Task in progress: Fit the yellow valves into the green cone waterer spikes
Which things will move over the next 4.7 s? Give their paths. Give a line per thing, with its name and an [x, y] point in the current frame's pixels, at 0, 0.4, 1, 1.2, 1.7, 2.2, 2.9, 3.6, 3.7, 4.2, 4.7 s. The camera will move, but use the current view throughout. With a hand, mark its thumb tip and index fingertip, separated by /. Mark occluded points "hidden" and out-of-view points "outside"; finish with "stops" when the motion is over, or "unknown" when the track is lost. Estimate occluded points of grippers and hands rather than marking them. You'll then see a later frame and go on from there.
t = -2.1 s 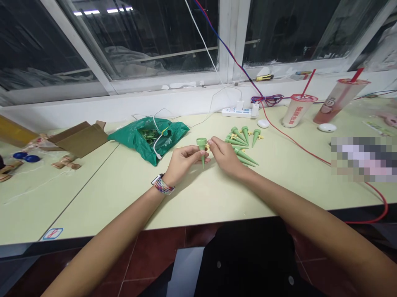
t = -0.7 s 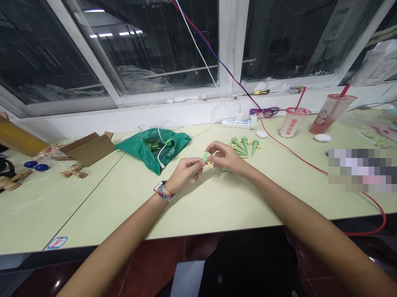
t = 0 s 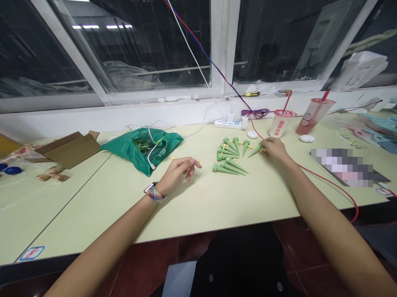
green cone spike: [223, 170] [223, 170] [223, 170] [223, 170] [217, 171] [213, 178] [195, 150] [175, 149] [180, 151] [196, 161] [200, 164]
yellow valve: hidden hidden hidden hidden hidden [167, 176] [167, 176] [173, 177] [188, 174] [201, 158] [204, 159]
left hand: [196, 159]/[201, 169] [195, 159]/[200, 169] [188, 154]/[194, 161] [181, 153]/[184, 156] [180, 157]/[184, 157] [168, 143]/[173, 145] [188, 142]/[192, 141] [177, 141]/[178, 138] [181, 143]/[182, 141] [199, 156]/[194, 156] [200, 162]/[200, 160]
right hand: [261, 144]/[260, 144] [259, 144]/[258, 146] [259, 145]/[257, 146] [260, 145]/[258, 144] [219, 175]/[217, 178] [216, 180]/[209, 176] [201, 148]/[202, 155] [184, 180]/[174, 181] [194, 174]/[182, 173] [204, 157]/[206, 153] [205, 159]/[206, 157]

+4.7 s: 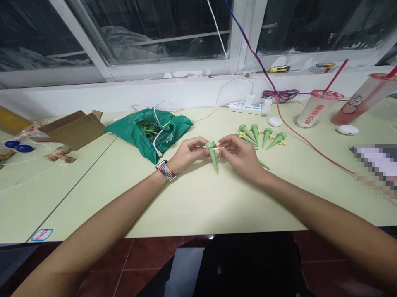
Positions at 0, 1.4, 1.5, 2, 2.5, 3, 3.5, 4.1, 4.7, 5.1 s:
green cone spike: [213, 154] [213, 153] [213, 153] [214, 155] [214, 156] [206, 147] [196, 136] [168, 122] [200, 148] [205, 152]
yellow valve: [219, 148] [219, 147] [219, 148] [218, 151] [218, 151] [212, 143] [200, 132] [170, 114] [206, 143] [212, 149]
left hand: [212, 151]/[211, 148] [212, 150]/[212, 140] [212, 151]/[212, 141] [213, 152]/[213, 143] [213, 153]/[213, 144] [206, 143]/[207, 134] [195, 132]/[194, 128] [168, 116]/[169, 114] [201, 142]/[203, 134] [205, 149]/[207, 139]
right hand: [219, 149]/[219, 145] [220, 148]/[224, 149] [220, 149]/[223, 150] [219, 153]/[223, 153] [219, 153]/[222, 155] [218, 151]/[217, 144] [211, 162]/[204, 154] [218, 158]/[214, 163] [216, 149]/[222, 148] [215, 151]/[220, 152]

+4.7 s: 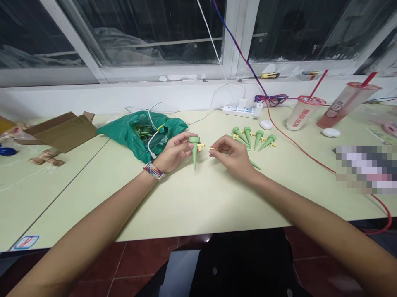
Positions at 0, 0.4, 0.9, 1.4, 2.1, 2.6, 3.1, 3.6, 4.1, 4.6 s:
green cone spike: [195, 150] [200, 155] [202, 156] stops
yellow valve: [200, 146] [206, 152] [209, 153] stops
left hand: [195, 145]/[197, 137] [200, 151]/[201, 142] [201, 153]/[204, 143] [203, 153]/[205, 144] [204, 153]/[205, 144] [204, 153]/[205, 144] [204, 154]/[204, 145] [212, 157]/[212, 156] [213, 158]/[212, 158] [215, 159]/[213, 159]
right hand: [209, 151]/[216, 151] [209, 153]/[213, 155] [211, 158]/[212, 154] [216, 149]/[217, 155] [212, 157]/[213, 153] [217, 149]/[220, 160] [212, 157]/[214, 157] [215, 155]/[214, 157] [215, 154]/[217, 159] [214, 150]/[220, 163]

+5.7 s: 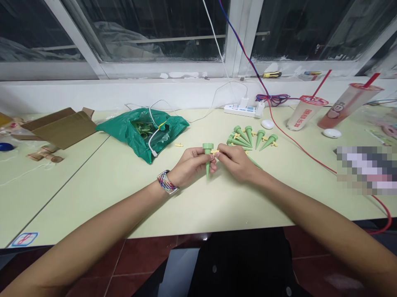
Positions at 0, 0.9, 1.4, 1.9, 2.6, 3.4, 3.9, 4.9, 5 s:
green cone spike: [208, 157] [208, 156] [209, 153] [208, 151] [210, 154] [204, 155] [211, 156] [279, 149] [276, 150]
yellow valve: [214, 152] [214, 151] [215, 150] [215, 150] [216, 151] [213, 153] [219, 159] [290, 152] [285, 154]
left hand: [218, 157]/[216, 159] [216, 157]/[214, 160] [218, 156]/[214, 158] [219, 156]/[212, 158] [213, 151]/[208, 164] [208, 149]/[204, 162] [220, 161]/[215, 165] [213, 156]/[213, 160] [212, 155]/[213, 160]
right hand: [216, 154]/[223, 162] [215, 154]/[218, 159] [214, 149]/[219, 160] [213, 149]/[223, 157] [214, 148]/[223, 158] [218, 138]/[217, 142] [213, 150]/[213, 149] [289, 145]/[286, 144] [284, 146]/[281, 144]

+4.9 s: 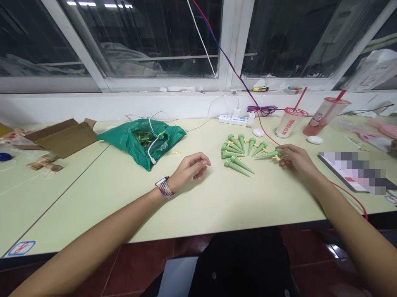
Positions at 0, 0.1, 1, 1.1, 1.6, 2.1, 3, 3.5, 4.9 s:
green cone spike: [235, 167] [235, 167] [235, 167] [235, 167] [235, 167] [231, 165] [229, 168] [220, 154] [203, 152]
yellow valve: [177, 153] [177, 153] [177, 153] [177, 153] hidden hidden hidden [193, 152] [205, 161]
left hand: [209, 162]/[209, 166] [208, 162]/[209, 166] [207, 159]/[208, 160] [206, 158]/[207, 160] [191, 147]/[194, 146] [198, 161]/[201, 155] [177, 154]/[182, 153] [199, 155]/[200, 151] [208, 156]/[209, 148]
right hand: [278, 151]/[276, 150] [274, 152]/[271, 151] [275, 156]/[272, 151] [275, 156]/[272, 151] [277, 155]/[274, 148] [238, 164]/[234, 166] [234, 171]/[231, 167] [223, 159]/[223, 153] [207, 166]/[205, 172]

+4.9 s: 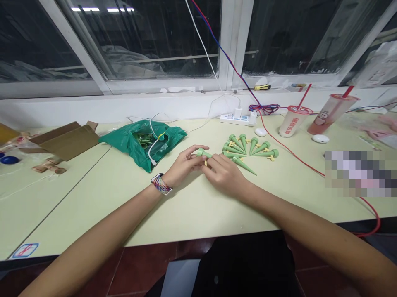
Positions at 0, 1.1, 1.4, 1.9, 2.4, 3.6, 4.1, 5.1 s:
green cone spike: [203, 153] [189, 167] [189, 166] [198, 169] [197, 173] [200, 176] stops
yellow valve: [205, 163] [209, 163] [209, 163] [208, 165] [205, 169] stops
left hand: [208, 157]/[209, 149] [203, 150]/[201, 158] [197, 151]/[200, 162] [196, 154]/[205, 156] [197, 155]/[204, 159] [198, 156]/[205, 164] [197, 157]/[204, 162] [199, 158]/[206, 158]
right hand: [208, 167]/[206, 174] [211, 164]/[212, 164] [212, 164]/[213, 164] [209, 166]/[211, 165] [206, 170]/[207, 170] [204, 174]/[206, 175] [203, 174]/[205, 175] [206, 174]/[206, 176]

